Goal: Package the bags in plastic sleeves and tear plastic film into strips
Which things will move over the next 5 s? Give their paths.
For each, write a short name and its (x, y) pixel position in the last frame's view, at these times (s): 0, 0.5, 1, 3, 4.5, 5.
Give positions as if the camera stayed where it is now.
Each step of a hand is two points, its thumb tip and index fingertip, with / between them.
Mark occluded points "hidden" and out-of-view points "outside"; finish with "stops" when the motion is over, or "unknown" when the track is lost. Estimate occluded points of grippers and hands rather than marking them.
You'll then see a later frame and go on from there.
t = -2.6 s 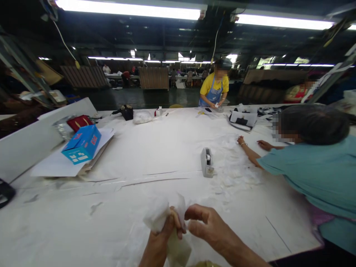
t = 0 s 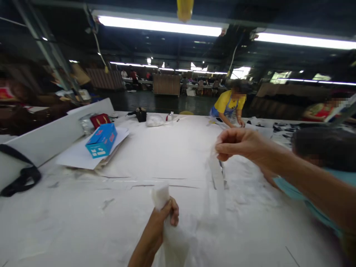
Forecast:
bundle of white plastic film strips: (167, 219) (151, 233) (162, 234) (197, 218) hidden (191, 208)
left hand: (173, 199)/(174, 208) (157, 203)/(158, 216) (146, 229)/(173, 221) (206, 211)/(205, 222) unknown
right hand: (214, 152)/(216, 150) (146, 209)/(147, 209) (158, 205)/(161, 203) (208, 205)/(207, 207) (230, 240)/(228, 236) (238, 231)/(239, 233)

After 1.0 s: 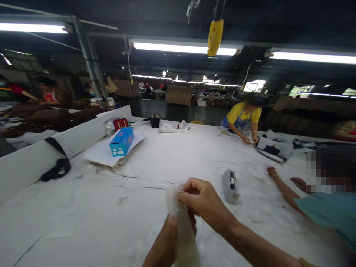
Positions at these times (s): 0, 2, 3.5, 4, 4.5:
bundle of white plastic film strips: (182, 222) (210, 224) hidden (204, 213) (201, 215)
left hand: (170, 214)/(190, 216) (219, 217)/(218, 230) unknown
right hand: (180, 197)/(181, 196) (221, 215)/(219, 217) (244, 260)/(242, 256) (254, 252)/(255, 255) outside

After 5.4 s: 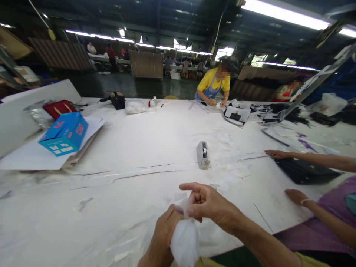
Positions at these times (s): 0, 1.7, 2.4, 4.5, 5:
bundle of white plastic film strips: (185, 237) (115, 254) (141, 233) hidden hidden
translucent white plastic film strip: hidden hidden hidden (224, 176) (241, 179)
left hand: (187, 223)/(191, 227) (110, 231)/(144, 199) (146, 207)/(159, 190) unknown
right hand: (187, 214)/(180, 188) (106, 215)/(106, 185) (130, 196)/(137, 166) (227, 175)/(228, 175) (236, 178)/(231, 178)

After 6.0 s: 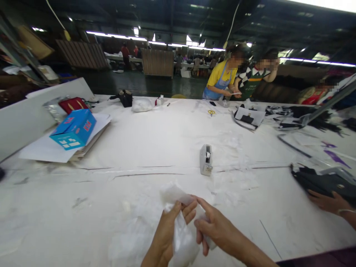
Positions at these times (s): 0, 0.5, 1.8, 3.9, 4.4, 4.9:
bundle of white plastic film strips: (181, 226) (162, 242) outside hidden hidden (209, 160)
translucent white plastic film strip: hidden hidden hidden (235, 183) (238, 179) (246, 165)
left hand: (183, 201)/(187, 198) (168, 216)/(175, 206) (123, 257)/(156, 225) unknown
right hand: (196, 224)/(190, 197) (174, 216)/(172, 204) (133, 235)/(140, 236) (242, 190)/(239, 187) (244, 182)/(241, 179) (245, 163)/(238, 163)

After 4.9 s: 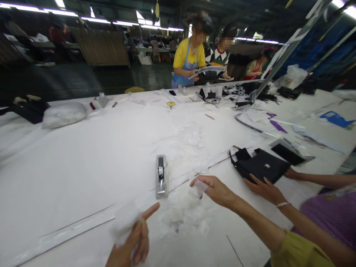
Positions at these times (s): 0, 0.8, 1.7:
bundle of white plastic film strips: (127, 226) outside hidden
translucent white plastic film strip: (199, 188) outside hidden
left hand: (150, 215)/(157, 220) outside outside
right hand: (197, 187)/(191, 187) (195, 266)/(194, 262) unknown

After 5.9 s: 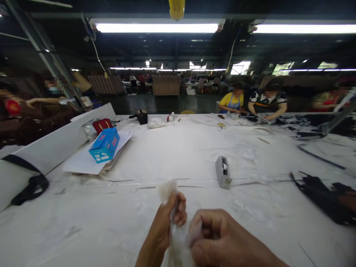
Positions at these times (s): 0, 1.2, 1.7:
right hand: (191, 250)/(191, 247) (236, 205)/(233, 205) (264, 218)/(259, 210)

